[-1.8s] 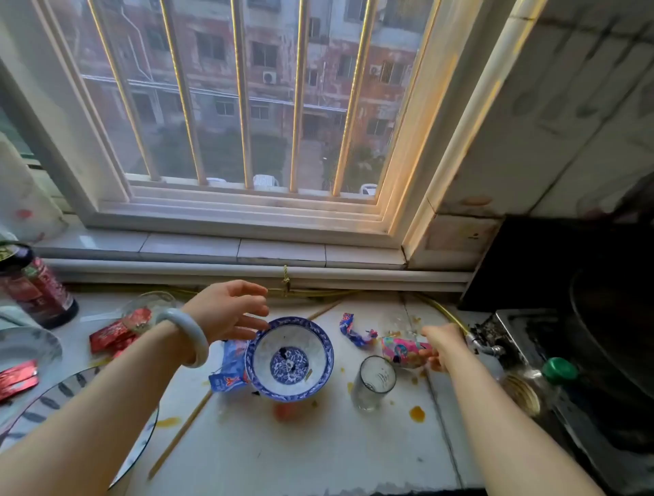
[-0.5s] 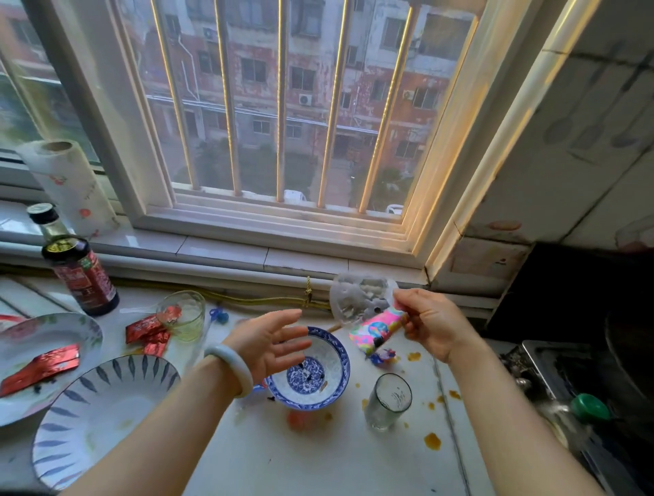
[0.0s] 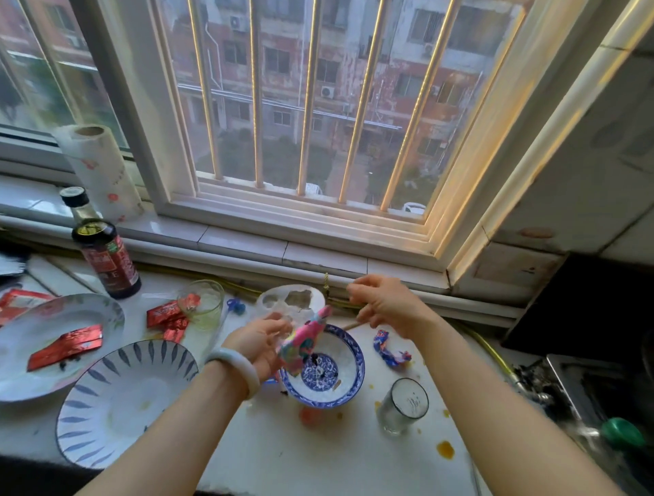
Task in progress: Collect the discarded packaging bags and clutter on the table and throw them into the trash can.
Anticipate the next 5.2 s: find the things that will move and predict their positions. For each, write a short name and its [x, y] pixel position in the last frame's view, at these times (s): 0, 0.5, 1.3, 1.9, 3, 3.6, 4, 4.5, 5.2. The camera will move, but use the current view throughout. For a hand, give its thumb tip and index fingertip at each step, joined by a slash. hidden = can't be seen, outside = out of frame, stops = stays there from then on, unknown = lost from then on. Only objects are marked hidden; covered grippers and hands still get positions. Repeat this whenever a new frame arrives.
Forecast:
pink wrapper with clear plastic tray: [296, 329] [253, 334] [249, 354] [244, 365] [240, 350] [248, 347] [226, 350] [196, 360] [160, 382]
crumpled blue and pink candy wrapper: [389, 351] [383, 349] [298, 286] [243, 326] [222, 323] [230, 319] [207, 326] [170, 342] [137, 358]
blue and green sachet: hidden hidden hidden hidden hidden [341, 317] [345, 319] [288, 313] [217, 333]
blue snack bag: [272, 378] [272, 378] [272, 378] [272, 378] [272, 378] [272, 378] [272, 378] [272, 378] [242, 337]
left hand: [290, 328]/[292, 316] [243, 335]/[246, 322] [242, 338]/[244, 334] [247, 325]/[255, 331] [231, 322]/[236, 327] [238, 320]/[243, 324] [216, 324]/[224, 328] [181, 332]/[190, 337] [149, 353]/[156, 351]
right hand: [348, 288]/[348, 291] [370, 340]/[375, 339] [312, 300]/[305, 295] [233, 360]/[226, 358] [352, 327]/[346, 312] [352, 336]/[356, 331] [359, 318]/[357, 318] [301, 313]/[299, 313] [236, 334]/[233, 335]

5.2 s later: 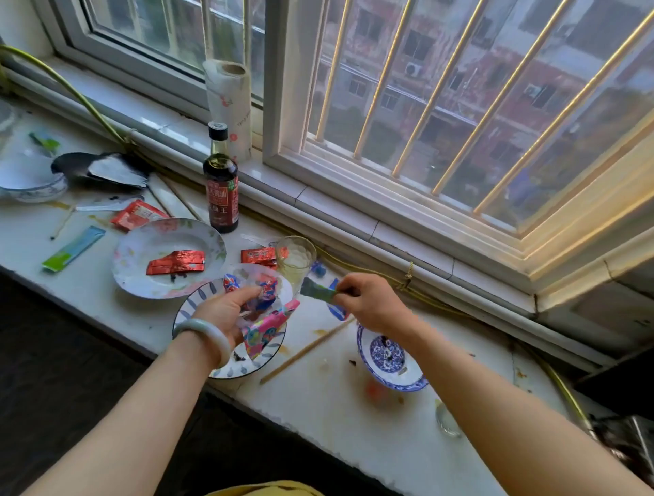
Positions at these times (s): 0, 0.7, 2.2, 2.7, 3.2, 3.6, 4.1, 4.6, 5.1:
pink wrapper with clear plastic tray: [264, 319] [259, 325] [274, 326] [249, 312] [233, 291] [246, 286] [242, 296] [217, 308] [240, 303]
crumpled blue and pink candy wrapper: [261, 294] [258, 292] [260, 312] [233, 297] [216, 277] [231, 273] [222, 283] [195, 296] [222, 289]
blue and green sachet: [319, 291] [269, 276] [265, 294] [239, 282] [216, 261] [231, 256] [221, 266] [190, 280] [219, 273]
blue snack bag: [339, 302] [269, 286] [285, 284] [256, 270] [237, 242] [253, 236] [244, 245] [216, 257] [245, 251]
small blue wrapper scrap: [319, 270] [319, 270] [319, 270] [319, 270] [319, 270] [319, 270] [319, 270] [320, 263] [323, 295]
white ceramic spoon: [354, 288] [354, 288] [354, 288] [354, 288] [341, 287] stops
left hand: [261, 291]/[262, 291] [260, 277]/[278, 284] [270, 288]/[275, 293] [244, 274]/[253, 278] [221, 253]/[232, 254] [236, 248]/[245, 250] [223, 258]/[230, 260] [196, 271]/[197, 272] [225, 263]/[227, 267]
right hand: [335, 297]/[333, 297] [267, 277]/[278, 274] [358, 396]/[358, 393] [322, 308]/[322, 325] [358, 294]/[356, 294] [353, 296]/[347, 292] [324, 263]/[323, 263] [322, 271]/[326, 270] [333, 301]/[327, 301]

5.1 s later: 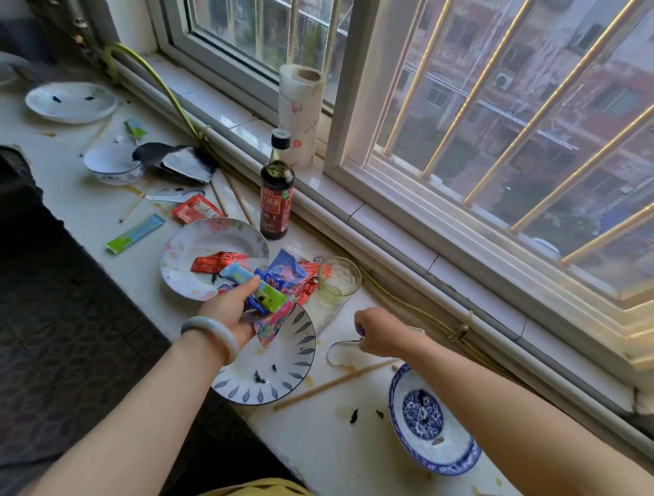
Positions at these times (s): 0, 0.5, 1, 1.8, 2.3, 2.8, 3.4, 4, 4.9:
pink wrapper with clear plastic tray: [271, 323] [261, 328] [284, 332] [237, 336] [59, 377] outside outside outside outside
crumpled blue and pink candy wrapper: [255, 305] [244, 309] [271, 311] hidden hidden hidden hidden hidden hidden
blue and green sachet: [255, 286] [244, 292] [271, 293] [228, 288] [28, 323] outside outside outside outside
blue snack bag: [284, 272] [274, 274] [297, 275] [225, 268] hidden hidden hidden hidden hidden
small blue wrapper scrap: [361, 329] [356, 330] [319, 271] [244, 263] [48, 289] outside outside outside outside
left hand: [263, 279]/[266, 281] [250, 284]/[256, 284] [277, 285]/[285, 286] [227, 278]/[234, 278] [30, 311]/[49, 307] outside outside outside outside
right hand: [370, 337]/[364, 336] [363, 338]/[361, 341] [308, 284]/[309, 288] [242, 277]/[245, 283] [51, 307]/[57, 310] outside outside outside outside

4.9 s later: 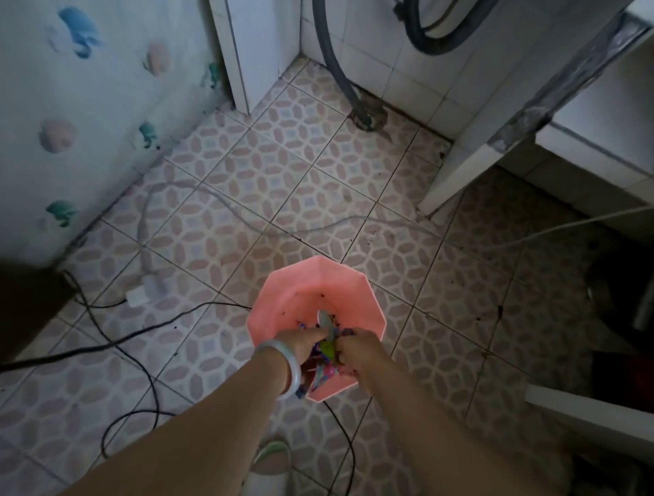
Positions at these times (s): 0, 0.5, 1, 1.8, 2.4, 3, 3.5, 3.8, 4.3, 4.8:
pink wrapper with clear plastic tray: [322, 374] [315, 341] hidden hidden hidden hidden hidden hidden hidden hidden
blue and green sachet: [327, 335] [313, 310] hidden hidden hidden hidden hidden hidden hidden hidden
left hand: [337, 329]/[328, 344] [326, 325]/[325, 331] [349, 334]/[358, 337] unknown
right hand: [338, 351]/[335, 345] [332, 344]/[327, 330] [379, 353]/[377, 341] unknown

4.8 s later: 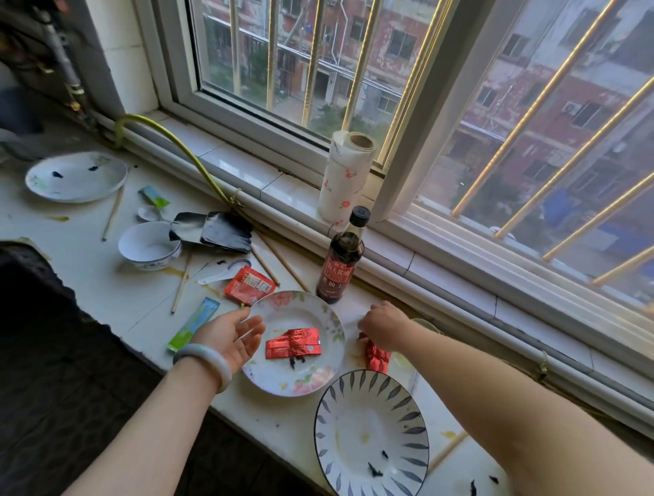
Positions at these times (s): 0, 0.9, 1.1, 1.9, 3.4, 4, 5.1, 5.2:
crumpled red wrappers: [376, 355] [372, 357] [367, 334] [234, 314] [160, 326] [144, 315] [157, 288] [162, 286]
long red foil wrapper: [293, 344] [293, 344] [293, 344] [293, 344] [165, 322] [134, 317] [155, 289] [161, 289]
blue and green sachet: [193, 324] [193, 324] [193, 324] [193, 324] [193, 324] [201, 325] [248, 255] [235, 245]
square red packet: [249, 286] [249, 286] [249, 286] [249, 286] [249, 286] [249, 286] [243, 272] [224, 260]
left hand: [253, 308]/[259, 315] [247, 309]/[254, 316] [255, 308]/[261, 315] [234, 312]/[239, 306] [166, 311]/[178, 312] [146, 309]/[147, 304] [159, 283]/[163, 277] [166, 281]/[168, 276]
right hand: [370, 329]/[369, 330] [375, 344]/[376, 340] [372, 336]/[376, 330] [236, 318]/[251, 300] [167, 321]/[179, 322] [201, 317]/[209, 320] [243, 253]/[247, 252] [226, 243]/[236, 243]

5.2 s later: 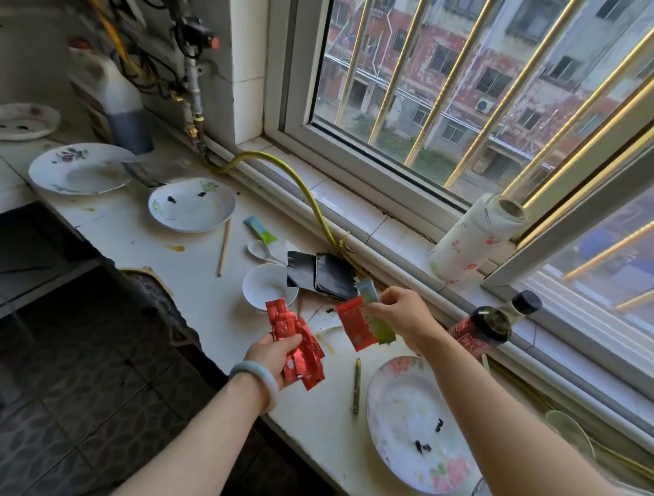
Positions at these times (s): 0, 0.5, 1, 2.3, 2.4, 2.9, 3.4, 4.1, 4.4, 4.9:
crumpled red wrappers: [296, 346] [290, 327] [274, 327] [211, 305] [203, 303] [179, 293] [209, 284] [141, 306] [45, 371] outside
long red foil wrapper: [290, 346] [287, 353] [284, 360] [219, 343] [212, 340] [194, 325] [226, 315] [166, 338] [88, 398] outside
blue and green sachet: [375, 311] [318, 338] [298, 341] [236, 323] [231, 321] [210, 305] [238, 296] [181, 312] [100, 367] outside
square red packet: [357, 322] [310, 355] [303, 345] [243, 327] [235, 323] [215, 308] [245, 298] [185, 312] [105, 365] outside
thin green stick wrapper: [357, 386] [357, 386] hidden [223, 323] [215, 325] [198, 308] [230, 298] [164, 320] [76, 379] hidden
black chopstick package: [322, 274] [322, 274] [322, 274] [322, 274] [322, 274] [319, 268] [320, 230] [216, 254] [127, 297] outside
left hand: [302, 343]/[302, 335] [304, 317]/[317, 327] [297, 329]/[293, 327] [239, 309]/[241, 302] [233, 306]/[234, 302] [213, 290]/[209, 289] [242, 281]/[237, 281] [178, 298]/[172, 297] [93, 350]/[85, 354] outside
right hand: [365, 307]/[374, 307] [307, 335]/[316, 332] [343, 362]/[346, 354] [254, 307]/[247, 297] [285, 296]/[278, 286] [324, 308]/[316, 291] [331, 274]/[327, 262] [231, 246]/[217, 238] [141, 282]/[125, 281] outside

